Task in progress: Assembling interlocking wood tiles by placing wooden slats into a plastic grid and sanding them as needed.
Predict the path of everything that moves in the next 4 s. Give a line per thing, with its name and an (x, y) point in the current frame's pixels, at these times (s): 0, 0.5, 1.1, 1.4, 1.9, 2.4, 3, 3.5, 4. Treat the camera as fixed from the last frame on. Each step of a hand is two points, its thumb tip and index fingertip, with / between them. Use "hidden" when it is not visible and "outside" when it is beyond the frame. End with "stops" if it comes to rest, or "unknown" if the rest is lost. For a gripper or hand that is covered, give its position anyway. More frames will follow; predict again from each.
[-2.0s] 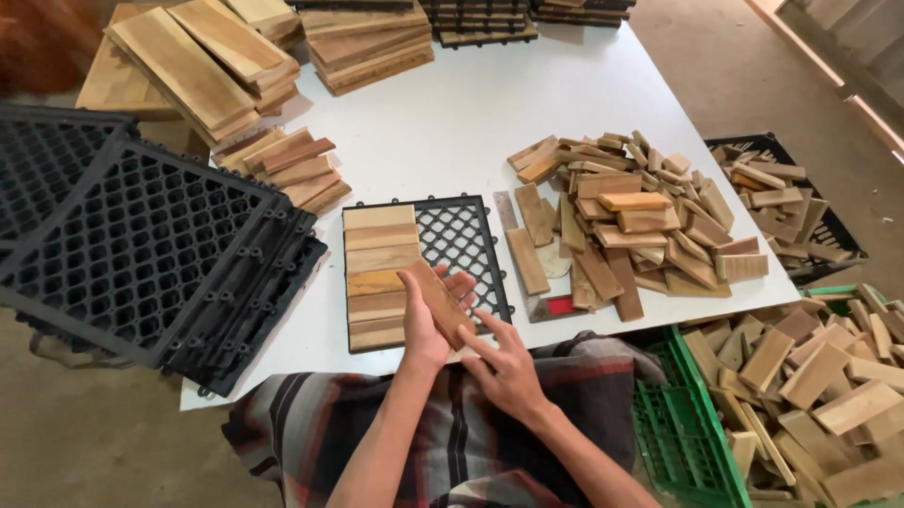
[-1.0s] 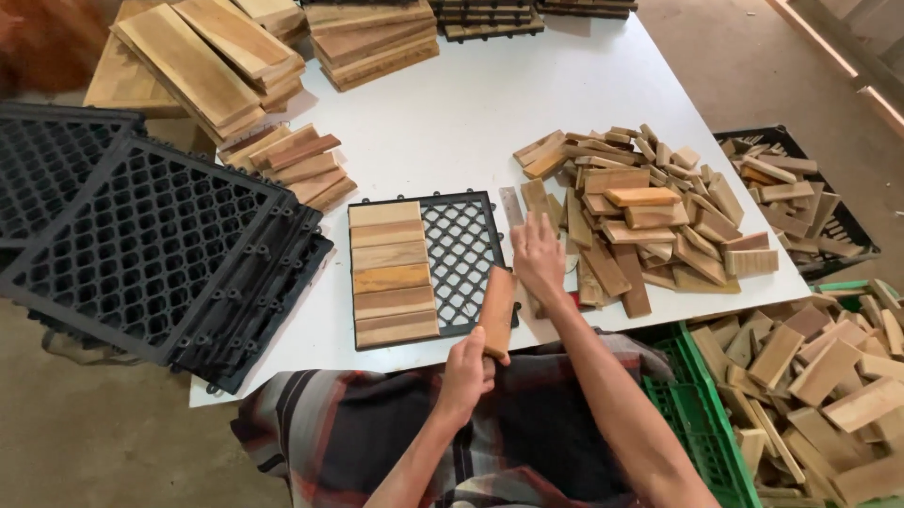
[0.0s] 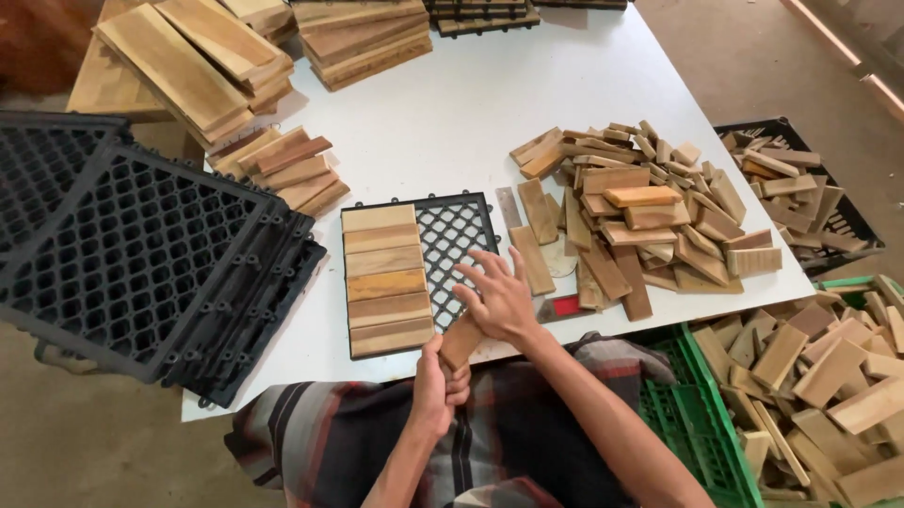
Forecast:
reddish-brown wooden slat: (468, 332) (465, 336) (478, 317) (469, 307) (527, 294) (470, 326) (465, 326) (496, 286) (520, 240)
left hand: (440, 333)/(453, 360) (436, 323)/(445, 342) (438, 300)/(449, 324) (426, 289)/(451, 294) (444, 293)/(451, 303) (461, 345)/(448, 304) (449, 352)/(443, 315) (452, 348)/(442, 306) (457, 348)/(445, 314)
right hand: (456, 285)/(452, 266) (460, 310)/(474, 321) (514, 270)/(515, 303) (493, 284)/(492, 306) (543, 288)/(548, 284) (490, 342)/(480, 305) (489, 344)/(477, 306) (507, 313)/(511, 278) (515, 249)/(525, 254)

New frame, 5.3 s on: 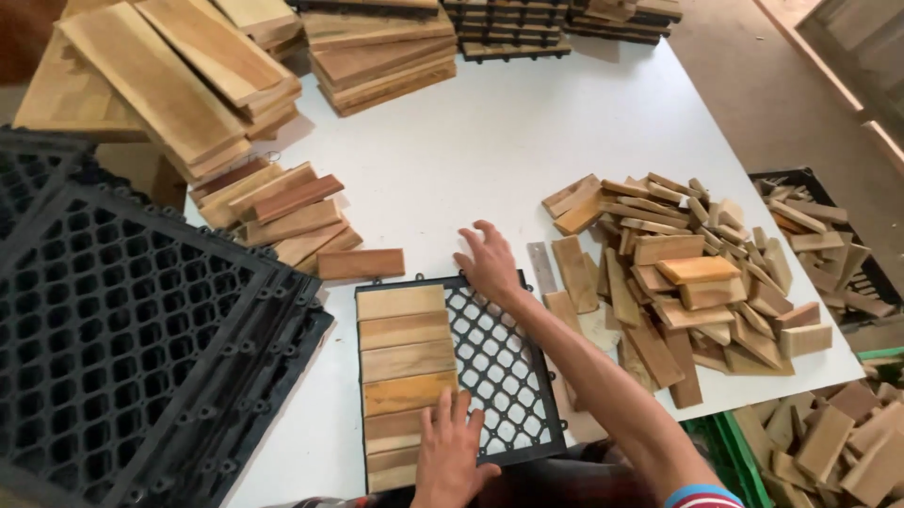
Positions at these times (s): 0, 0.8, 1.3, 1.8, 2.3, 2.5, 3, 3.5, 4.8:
pale wooden slat: (571, 195) (574, 193) (550, 205) (544, 238) (470, 368) (466, 363) (422, 310) (295, 218) (298, 215)
golden-yellow wooden slat: (581, 214) (581, 214) (581, 214) (581, 214) (581, 214) (581, 214) (581, 214) (581, 214) (454, 312)
left hand: (500, 469)/(478, 413) (540, 298)/(551, 283) (544, 218)/(544, 198) (546, 272)/(546, 229) (465, 355)/(472, 344) (459, 355)/(466, 340) (416, 311)/(405, 295) (318, 221)/(314, 240) (454, 280)/(462, 287)
right hand: (455, 254)/(458, 231) (554, 213)/(571, 192) (551, 225)/(562, 206) (559, 242)/(542, 233) (488, 341)/(480, 370) (481, 342)/(477, 367) (439, 320)/(429, 308) (355, 252)/(349, 229) (499, 322)/(477, 319)

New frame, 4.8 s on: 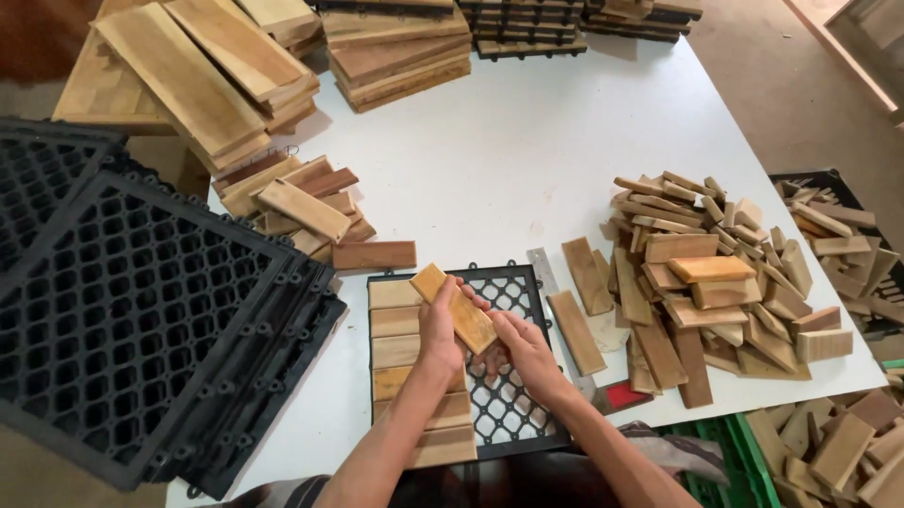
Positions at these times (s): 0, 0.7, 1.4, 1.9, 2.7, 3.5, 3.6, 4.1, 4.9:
golden-yellow wooden slat: (455, 308) (487, 313) (509, 429) (511, 431) (519, 432) stops
light tan wooden slat: (576, 333) (576, 333) (576, 333) (576, 333) (574, 332) (486, 443) (484, 444) (527, 416) (500, 391)
left hand: (453, 276)/(461, 283) (464, 280)/(457, 279) (470, 465)/(459, 438) (495, 462)/(485, 419) (500, 454)/(484, 415) (415, 385)/(462, 395) (415, 386)/(460, 398) (407, 368)/(422, 370) (478, 386)/(477, 382)
right hand: (497, 318)/(475, 315) (516, 298)/(508, 327) (523, 456)/(517, 412) (531, 458)/(521, 410) (566, 363)/(593, 355) (538, 452)/(548, 469) (559, 427)/(554, 457) (534, 405)/(544, 415) (517, 384)/(521, 373)

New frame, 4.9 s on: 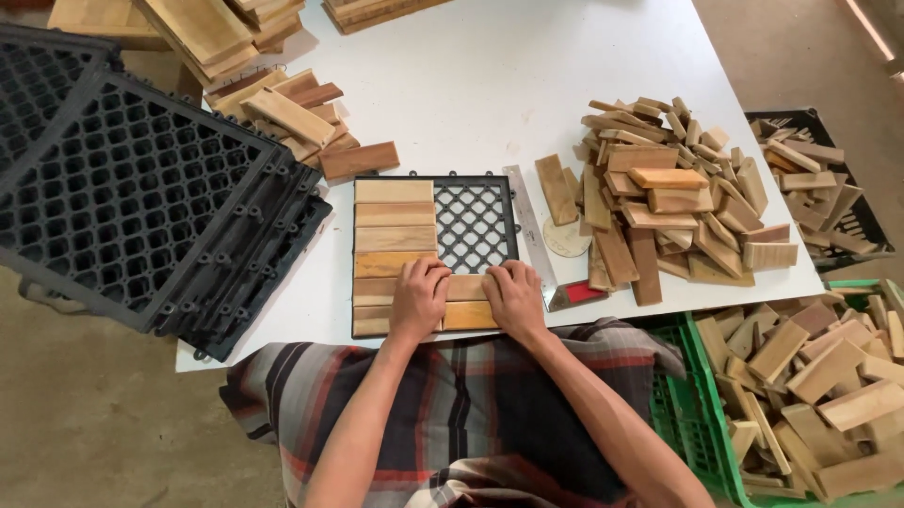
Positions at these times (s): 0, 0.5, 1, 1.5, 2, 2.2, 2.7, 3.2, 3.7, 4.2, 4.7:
olive-brown grained wooden slat: (557, 189) (557, 189) (551, 187) (477, 283) (478, 277) (477, 276) (471, 275) (468, 281) (435, 219) (306, 140) (306, 140)
left hand: (449, 277)/(449, 276) (466, 289)/(456, 274) (477, 302)/(459, 279) (451, 278)/(442, 257) (451, 272)/(450, 262) (441, 262)/(449, 259) (427, 257)/(442, 258) (423, 259)/(436, 259) (367, 228)/(386, 221) (382, 218)/(395, 205) (458, 282)/(459, 278)
right hand: (484, 280)/(489, 272) (481, 292)/(487, 267) (549, 211)/(552, 199) (493, 315)/(493, 266) (533, 253)/(518, 247) (534, 254)/(518, 247) (523, 256)/(507, 252) (502, 265)/(487, 266) (465, 203)/(450, 213) (364, 166)/(356, 178) (649, 186)/(679, 176)

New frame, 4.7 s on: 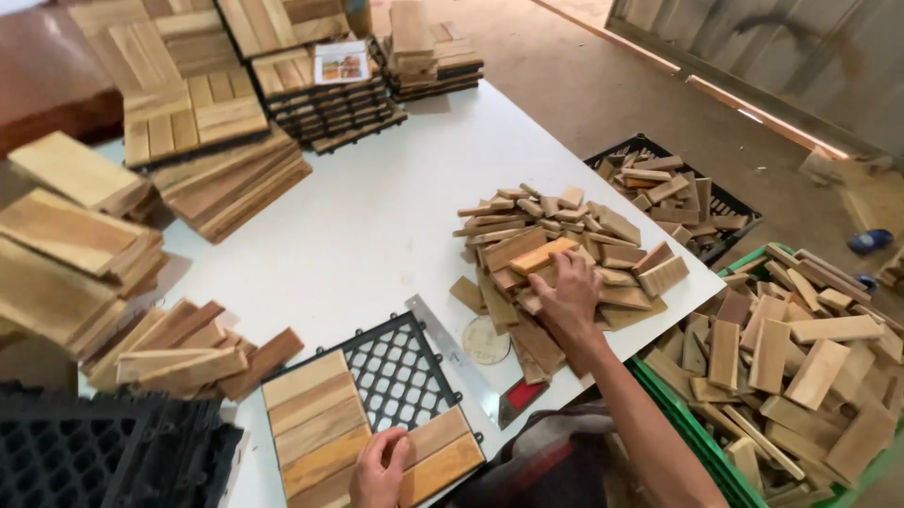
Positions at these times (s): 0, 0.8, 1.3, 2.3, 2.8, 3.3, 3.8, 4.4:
bright orange wooden slat: (544, 255) (485, 391) (470, 494) (400, 406) (416, 414) stops
beige streaked wooden slat: (567, 271) (567, 271) (567, 271) (567, 271) (567, 271) (567, 271) (569, 267) (481, 344)
left hand: (403, 440)/(405, 433) (469, 352)/(499, 338) (442, 460)/(488, 433) (336, 408)/(345, 394) (393, 427)/(376, 420) (426, 440)/(405, 401) (416, 437)/(411, 408) (415, 438)/(408, 410)
right hand: (530, 275)/(550, 254) (574, 416)/(548, 390) (469, 324)/(467, 304) (424, 436)/(411, 391) (445, 418)/(426, 387) (446, 414)/(421, 392) (548, 280)/(544, 250) (487, 339)/(463, 324)

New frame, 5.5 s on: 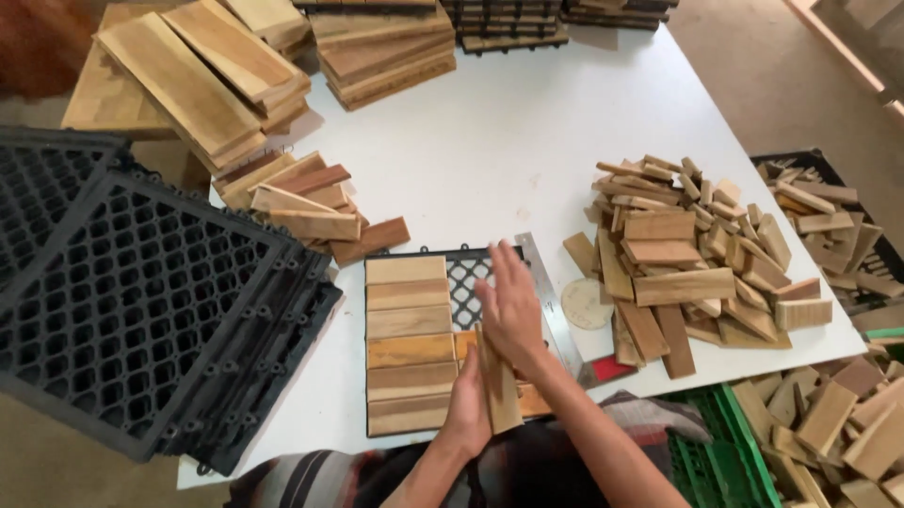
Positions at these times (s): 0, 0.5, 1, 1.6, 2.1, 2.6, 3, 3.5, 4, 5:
beige streaked wooden slat: (497, 378) (450, 355) (495, 296) (487, 313) (491, 312) (481, 310) stops
light brown wooden slat: (684, 286) (684, 286) (684, 286) (684, 286) (684, 286) (689, 284) (614, 299) (494, 307) (499, 368) (480, 282)
left hand: (472, 343)/(507, 341) (381, 328)/(439, 320) (417, 307)/(435, 294) (448, 324)/(454, 302) (465, 328)/(470, 305) (483, 333)/(477, 303) (481, 330)/(478, 305) (481, 318)/(496, 305) (474, 332)/(523, 348) (421, 308)/(428, 285)
right hand: (478, 280)/(491, 244) (479, 384)/(484, 347) (523, 321)/(511, 287) (507, 321)/(493, 296) (485, 353)/(488, 305) (676, 307)/(669, 256) (599, 322)/(602, 301) (494, 312)/(486, 296) (482, 257)/(484, 235) (508, 311)/(500, 279)

